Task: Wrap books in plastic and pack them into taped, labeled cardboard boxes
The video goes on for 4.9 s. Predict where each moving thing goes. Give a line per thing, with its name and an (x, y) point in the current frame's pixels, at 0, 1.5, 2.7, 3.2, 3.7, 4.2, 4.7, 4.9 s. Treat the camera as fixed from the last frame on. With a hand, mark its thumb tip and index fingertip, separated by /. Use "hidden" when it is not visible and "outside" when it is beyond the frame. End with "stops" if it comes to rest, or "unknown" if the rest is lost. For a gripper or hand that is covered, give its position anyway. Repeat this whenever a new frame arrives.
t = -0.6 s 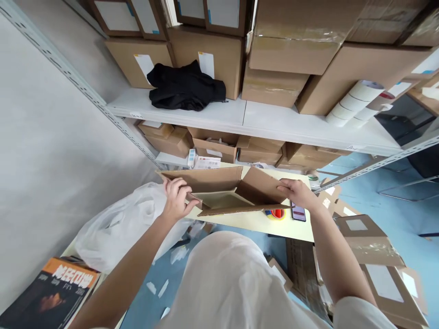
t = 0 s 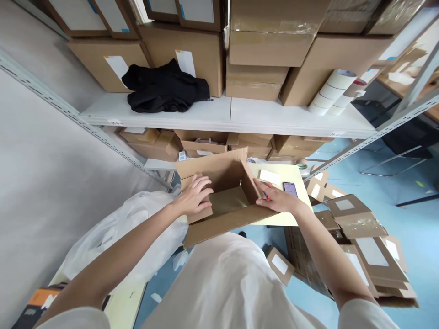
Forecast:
blue and orange tape dispenser: (266, 196) (266, 196) (266, 196) (266, 196) (266, 196) (266, 196) (270, 183) (268, 185)
left hand: (211, 202)/(211, 195) (198, 203)/(191, 178) (208, 196)/(203, 170) (210, 197)/(206, 180) (213, 192)/(208, 176) (220, 196)/(218, 182) (227, 203)/(223, 183) (228, 204)/(223, 181)
right hand: (256, 202)/(252, 180) (247, 197)/(249, 179) unknown

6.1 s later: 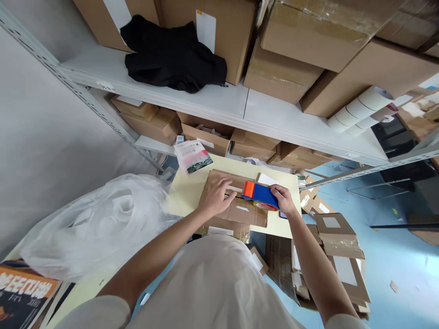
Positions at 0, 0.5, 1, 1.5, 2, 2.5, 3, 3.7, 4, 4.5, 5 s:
brown cardboard shipping box: (232, 205) (231, 202) (231, 202) (231, 202) (231, 202) (227, 199) (229, 201) (234, 200) (227, 196) (227, 190) (223, 191)
blue and orange tape dispenser: (261, 195) (265, 195) (265, 195) (262, 193) (268, 192) (261, 193) (261, 194) (296, 204) (281, 198) (292, 204) (300, 208)
left hand: (236, 193)/(234, 183) (247, 186)/(250, 192) (250, 196)/(252, 195) (245, 194)/(248, 190) (211, 177)/(210, 178) (200, 183)/(199, 184) (199, 184)/(198, 181) (218, 206)/(215, 178) (219, 208)/(214, 179) (252, 215)/(257, 194) (259, 218)/(253, 204)
right hand: (271, 188)/(268, 193) (274, 189)/(269, 191) (274, 189)/(269, 192) (272, 188)/(268, 192) (276, 189)/(276, 196) (269, 189)/(270, 196) (269, 189)/(270, 196) (293, 199)/(295, 208) (277, 196)/(278, 203) (281, 206)/(286, 212) (267, 203)/(269, 205)

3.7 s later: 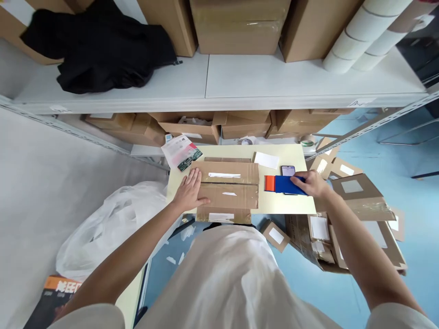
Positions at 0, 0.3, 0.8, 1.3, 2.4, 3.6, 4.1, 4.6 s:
brown cardboard shipping box: (225, 189) (216, 187) (214, 182) (211, 184) (209, 193) (219, 194) (220, 202) (218, 201)
blue and orange tape dispenser: (285, 185) (267, 181) (280, 186) (288, 186) (275, 194) (271, 194) stops
left hand: (210, 199)/(201, 172) (210, 201)/(199, 173) (246, 201)/(249, 178) (255, 203)/(248, 189) (182, 195)/(181, 187) (171, 192)/(190, 181) (200, 191)/(187, 171) (181, 189)/(173, 170)
right hand: (287, 176)/(293, 185) (271, 176)/(275, 182) (278, 185)/(286, 190) (262, 185)/(266, 186) (255, 207)/(261, 189) unknown

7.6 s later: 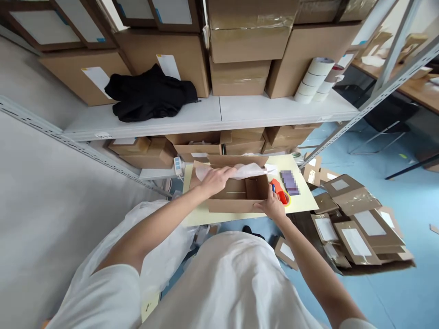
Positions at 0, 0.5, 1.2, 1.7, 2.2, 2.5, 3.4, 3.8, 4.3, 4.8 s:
brown cardboard shipping box: (237, 187) (237, 188) (241, 187) (238, 190) (236, 181) (237, 180) (228, 179) (228, 175) (234, 186) (234, 186)
blue and orange tape dispenser: (279, 192) (279, 192) (279, 192) (279, 192) (279, 192) (279, 192) (279, 192) (277, 191) (269, 167) (250, 173)
plastic-wrapped white and pink book: (231, 171) (233, 186) (232, 186) (232, 186) (232, 186) (232, 186) hidden hidden hidden hidden
left hand: (223, 177)/(235, 172) (225, 188)/(229, 168) (217, 201)/(212, 185) (207, 219)/(213, 194) (211, 193)/(204, 186) (211, 193)/(207, 189) (234, 194)/(224, 173) (230, 185)/(222, 172) (234, 198)/(232, 183) unknown
right hand: (256, 202)/(270, 184) (255, 203)/(270, 184) (281, 184)/(287, 178) (276, 205)/(263, 193) (262, 188)/(269, 174) (257, 177)/(267, 152) (264, 171)/(260, 168) (271, 204)/(272, 202) (278, 166)/(285, 174) (254, 166)/(264, 171)

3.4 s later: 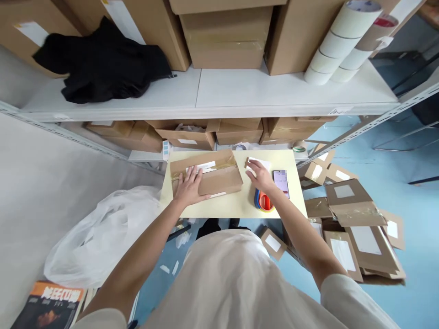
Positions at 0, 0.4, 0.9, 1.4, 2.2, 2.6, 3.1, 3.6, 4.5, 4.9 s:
brown cardboard shipping box: (206, 177) (206, 173) (209, 188) (207, 189) (204, 191) (204, 191) (204, 191) (201, 192) (195, 184) (190, 178)
blue and orange tape dispenser: (263, 199) (264, 195) (245, 177) (221, 180) (223, 179) (218, 179) (218, 185) (216, 187) (249, 182) (237, 176)
left hand: (210, 195)/(203, 170) (207, 186)/(200, 169) (207, 201)/(208, 183) unknown
right hand: (248, 174)/(245, 168) (254, 207)/(257, 205) (259, 176)/(266, 186) (229, 171)/(243, 178) (231, 171)/(244, 179) (228, 172)/(242, 180) (225, 180)/(238, 186) (224, 181)/(238, 186) (254, 178)/(265, 184) (242, 172)/(251, 176)

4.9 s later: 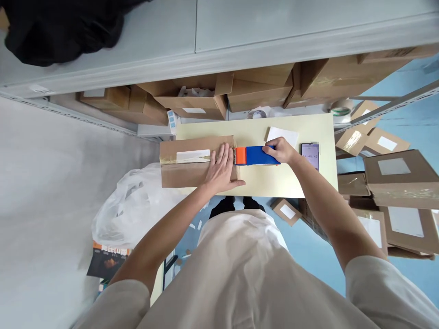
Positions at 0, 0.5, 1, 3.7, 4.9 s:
brown cardboard shipping box: (199, 162) (203, 159) (199, 164) (201, 162) (235, 150)
blue and orange tape dispenser: (257, 155) (280, 160) (272, 153) (277, 176) (278, 165)
left hand: (245, 183)/(231, 149) (243, 182)/(238, 152) (257, 184)/(239, 158) unknown
right hand: (263, 149)/(275, 154) (277, 157)/(290, 162) (247, 161)/(251, 157) (238, 154)/(244, 149) (274, 177)/(274, 179)

